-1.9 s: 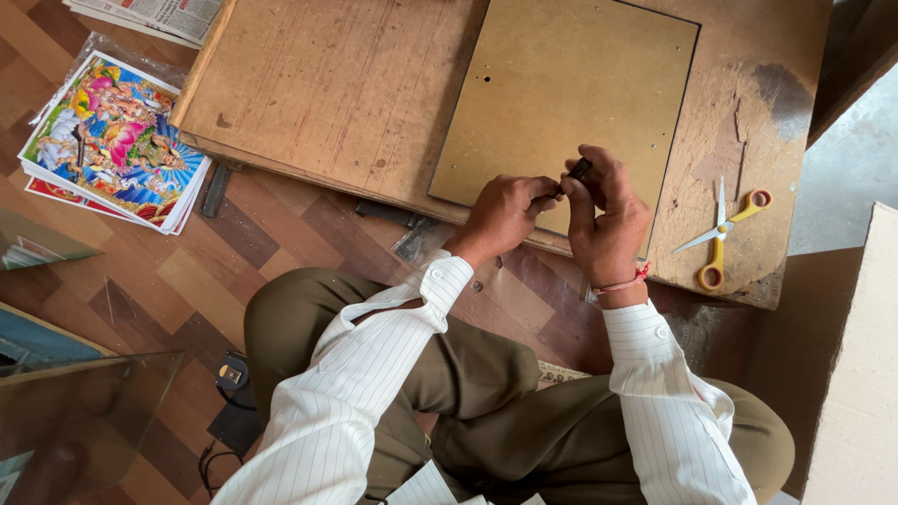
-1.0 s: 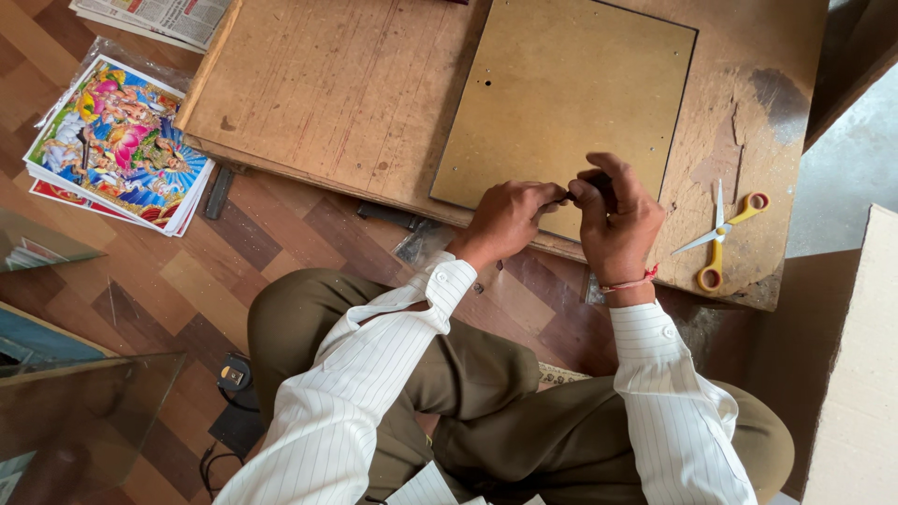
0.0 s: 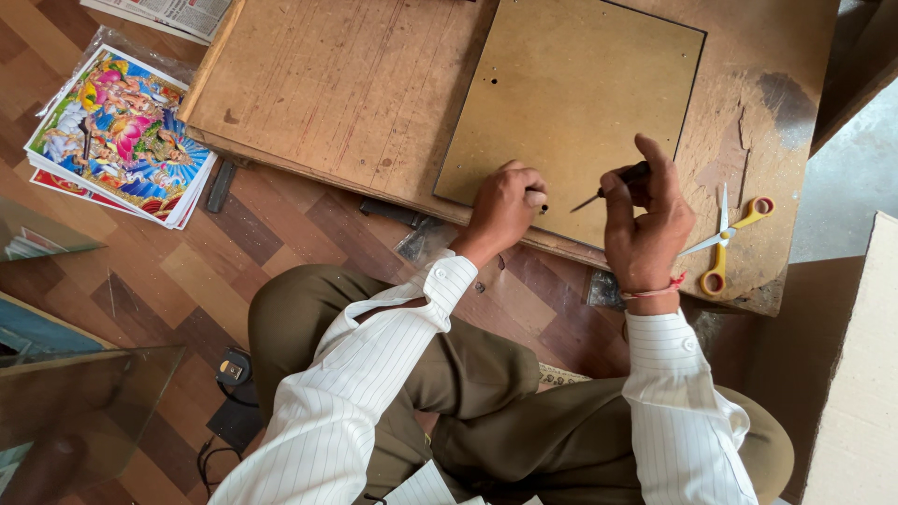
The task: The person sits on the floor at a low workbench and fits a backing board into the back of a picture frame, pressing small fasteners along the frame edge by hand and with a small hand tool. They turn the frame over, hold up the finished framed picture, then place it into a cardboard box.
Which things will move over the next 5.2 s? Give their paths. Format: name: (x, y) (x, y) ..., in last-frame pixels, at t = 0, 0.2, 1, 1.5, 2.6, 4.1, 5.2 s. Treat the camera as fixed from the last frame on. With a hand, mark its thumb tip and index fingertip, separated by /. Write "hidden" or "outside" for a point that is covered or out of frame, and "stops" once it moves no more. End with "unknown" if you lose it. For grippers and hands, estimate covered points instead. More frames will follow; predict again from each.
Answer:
small black-handled screwdriver: (617, 181) (611, 191) (604, 194) (603, 195) (606, 194) (583, 214) (596, 228)
left hand: (544, 199)/(545, 194) (536, 204)/(536, 201) (540, 205)/(537, 204) (535, 203)/(534, 204) (538, 201)/(539, 204) (543, 199)/(550, 203) (563, 201)/(569, 205)
right hand: (608, 178)/(633, 141) (608, 183)/(627, 149) (595, 187)/(616, 154) (596, 188)/(616, 154) (600, 189)/(624, 155) (584, 214)/(595, 200) (593, 232)/(618, 245)

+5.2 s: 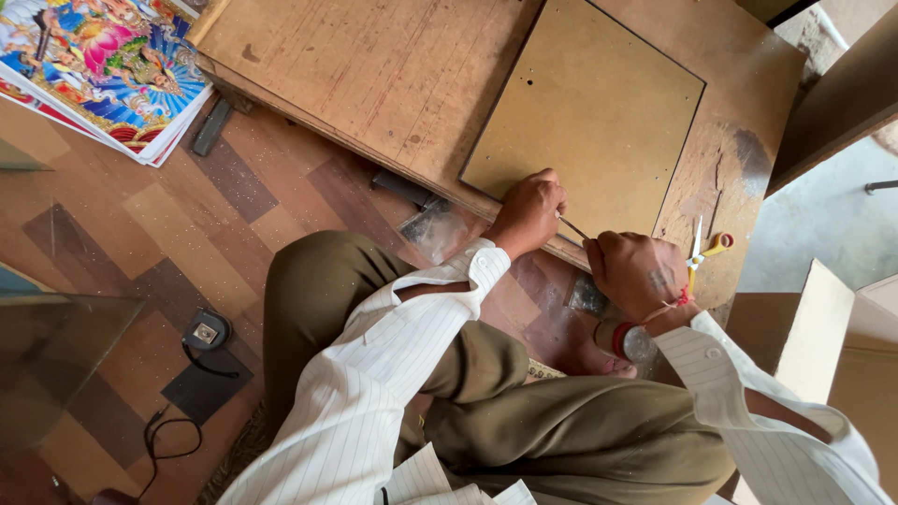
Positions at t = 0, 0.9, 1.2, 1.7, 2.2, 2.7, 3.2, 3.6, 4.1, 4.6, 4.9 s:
small black-handled screwdriver: (586, 238) (632, 240) (622, 275) (605, 259) (600, 223) (593, 183) (589, 187) (591, 187) (594, 192) stops
left hand: (551, 208)/(557, 214) (562, 209)/(568, 213) (557, 204)/(560, 210) (548, 203)/(552, 210) (573, 211)/(576, 204) (574, 216)/(572, 206) (566, 213)/(565, 203) (567, 212)/(565, 203) stops
right hand: (585, 242)/(603, 256) (639, 236)/(628, 251) (632, 269)/(620, 268) (598, 258)/(600, 259) (595, 229)/(599, 213) (588, 191)/(605, 158) (600, 193)/(601, 157) (600, 193)/(602, 160) (589, 191)/(608, 175) (584, 198)/(605, 172) (589, 191)/(605, 170)

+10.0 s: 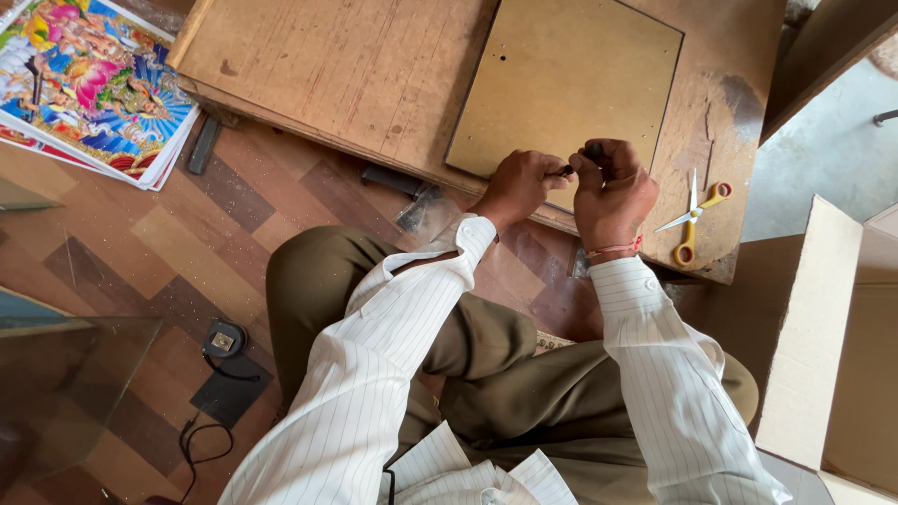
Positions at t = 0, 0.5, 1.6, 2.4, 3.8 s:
left hand: (568, 180)/(568, 177) (570, 181)/(562, 173) (571, 179)/(567, 174) (461, 119)/(441, 99) (468, 160)/(454, 158)
right hand: (580, 157)/(589, 149) (584, 146)/(586, 137) (581, 148)/(585, 145) (602, 220)/(601, 224) (443, 241)/(443, 232)

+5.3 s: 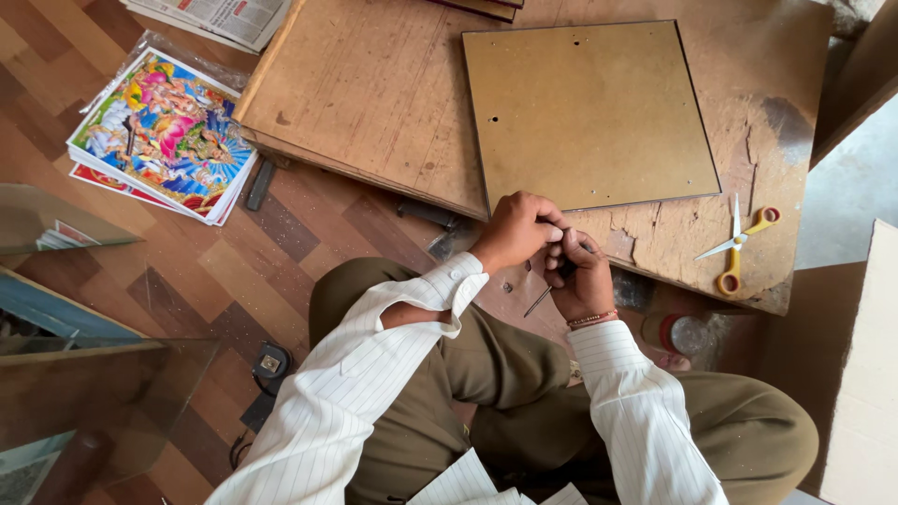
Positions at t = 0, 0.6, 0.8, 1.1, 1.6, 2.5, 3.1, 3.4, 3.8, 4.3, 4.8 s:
small black-handled screwdriver: (551, 285) (557, 297) (550, 294) (547, 292) (546, 294) (579, 186) (568, 178) (551, 166) (555, 155) (555, 158) (565, 165)
left hand: (559, 230)/(562, 225) (498, 189)/(502, 193) (492, 194)/(499, 198) (492, 198)/(497, 201) (495, 198)/(495, 193) (512, 189)/(512, 186) (520, 178)/(522, 182) (538, 176)/(537, 174) (536, 176)/(538, 181) (533, 179)/(536, 184) (539, 183)/(543, 180)
right hand: (573, 231)/(563, 236) (557, 245)/(557, 250) (546, 246)/(544, 252) (540, 246)/(538, 253) (539, 245)/(537, 252) (576, 172)/(582, 144) (568, 176)/(575, 130) (550, 165)/(560, 121) (546, 160)/(553, 120) (550, 160)/(555, 127) (546, 161)/(565, 151)

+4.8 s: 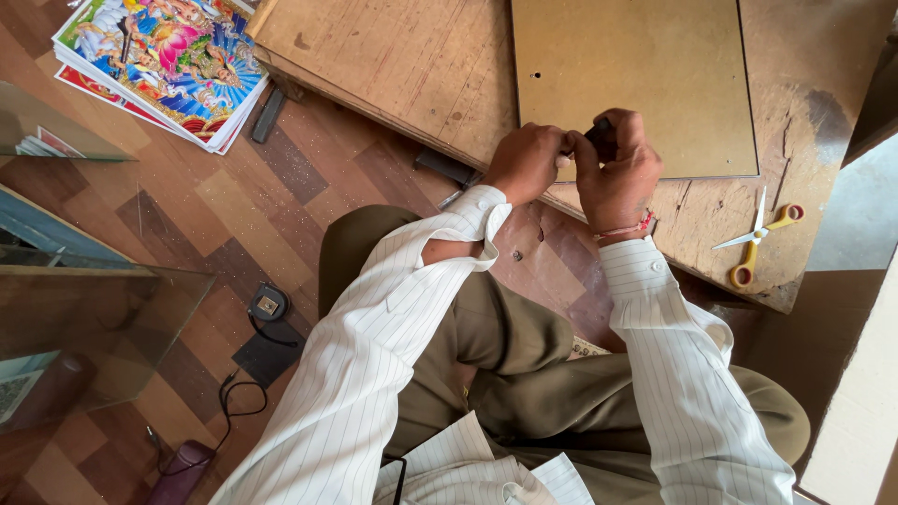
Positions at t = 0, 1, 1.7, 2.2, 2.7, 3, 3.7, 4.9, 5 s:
small black-handled screwdriver: (595, 136) (604, 137) (600, 121) (600, 127) (599, 127) (602, 122) (613, 140) (600, 128) (601, 126)
left hand: (561, 153)/(565, 151) (574, 156)/(576, 153) (578, 151)/(576, 149) (575, 150)/(577, 151) (581, 149)/(578, 149) (585, 155)/(579, 155) (587, 160)/(582, 160) (580, 158)/(583, 153) (585, 158)/(581, 152)
right hand: (575, 130)/(598, 121) (605, 128)/(607, 114) (588, 116)/(602, 107) (603, 122)/(601, 95) (595, 122)/(602, 95) (585, 119)/(602, 112) (592, 128)/(622, 134) (607, 118)/(605, 96) (604, 117)/(605, 102)

